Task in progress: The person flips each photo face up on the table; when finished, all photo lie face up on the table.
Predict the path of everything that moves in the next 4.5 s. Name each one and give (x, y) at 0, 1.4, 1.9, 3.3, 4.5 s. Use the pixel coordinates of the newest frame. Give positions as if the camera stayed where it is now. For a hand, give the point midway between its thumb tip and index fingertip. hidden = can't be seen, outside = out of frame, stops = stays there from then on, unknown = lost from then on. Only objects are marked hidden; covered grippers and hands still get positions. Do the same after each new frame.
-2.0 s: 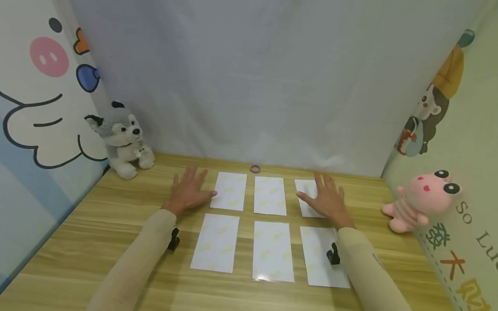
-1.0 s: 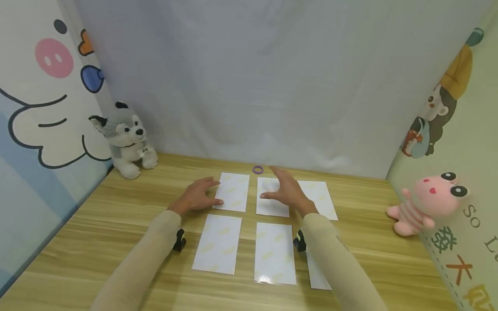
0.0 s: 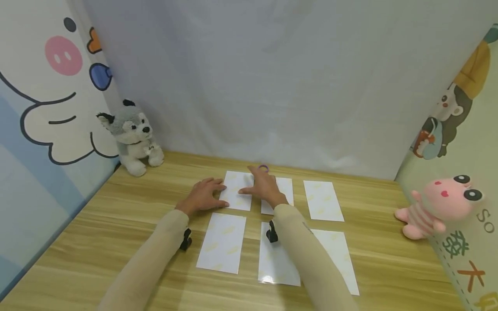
waterfall photo with white back: (237, 190) (237, 191) (238, 189) (237, 188) (242, 174)
left hand: (226, 193) (225, 194) (225, 194) (225, 193) (239, 184)
right hand: (241, 177) (236, 174) (243, 161) (243, 168) (250, 158)

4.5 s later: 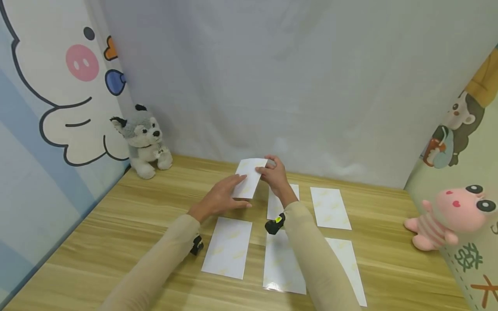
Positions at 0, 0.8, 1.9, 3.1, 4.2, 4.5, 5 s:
waterfall photo with white back: (248, 178) (249, 180) (247, 180) (244, 176) (241, 190) (240, 190) (240, 186)
left hand: (246, 188) (247, 182) (240, 175) (233, 171) (232, 170) (232, 171) (229, 169)
right hand: (257, 162) (256, 161) (257, 158) (255, 171) (249, 173) (249, 173) (251, 179)

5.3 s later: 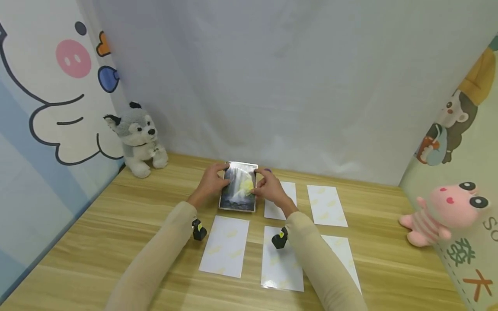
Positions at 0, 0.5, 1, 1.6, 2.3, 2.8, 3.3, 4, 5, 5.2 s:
left hand: (227, 172) (228, 179) (230, 183) (230, 184) (230, 184) (233, 181) (263, 197) (269, 208) unknown
right hand: (250, 179) (247, 184) (246, 187) (247, 188) (250, 184) (271, 176) (282, 178) (285, 180) (286, 172) (285, 175)

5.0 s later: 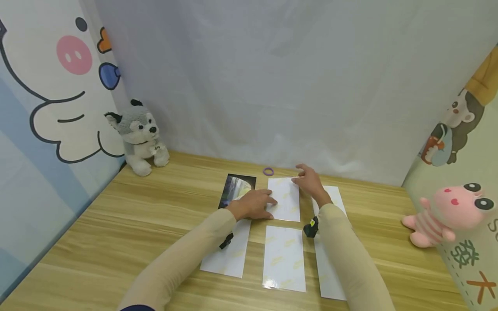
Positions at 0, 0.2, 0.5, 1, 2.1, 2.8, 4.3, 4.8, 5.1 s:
potted plant photo with white back: (283, 200) (283, 199) (284, 198) (284, 196) (287, 183) (286, 184) (282, 183) stops

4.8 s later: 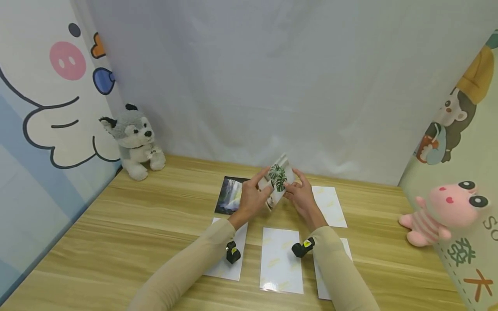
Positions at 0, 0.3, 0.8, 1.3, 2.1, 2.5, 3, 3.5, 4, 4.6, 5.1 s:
potted plant photo with white back: (277, 181) (277, 183) (277, 189) (276, 192) (275, 191) (273, 191) (276, 196) (277, 201) stops
left hand: (265, 175) (266, 174) (263, 166) (268, 169) (266, 172) (264, 171) (267, 179) (268, 185) (269, 189) (268, 193) (271, 190)
right hand: (282, 174) (282, 177) (285, 176) (281, 175) (283, 175) (282, 185) (285, 194) (284, 198) (284, 200) (284, 200) (300, 189)

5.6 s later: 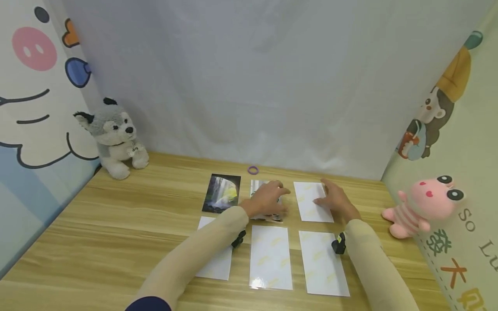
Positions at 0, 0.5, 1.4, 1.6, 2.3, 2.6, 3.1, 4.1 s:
woman's portrait photo with white back: (314, 202) (314, 202) (314, 201) (314, 200) (316, 198) (316, 195) (317, 188) (315, 186)
left hand: (284, 197) (302, 210) (301, 213) (302, 213) (303, 211) (310, 208) (316, 199) (308, 188)
right hand: (311, 187) (311, 186) (311, 177) (314, 177) (316, 177) (319, 174) (321, 169) (316, 165)

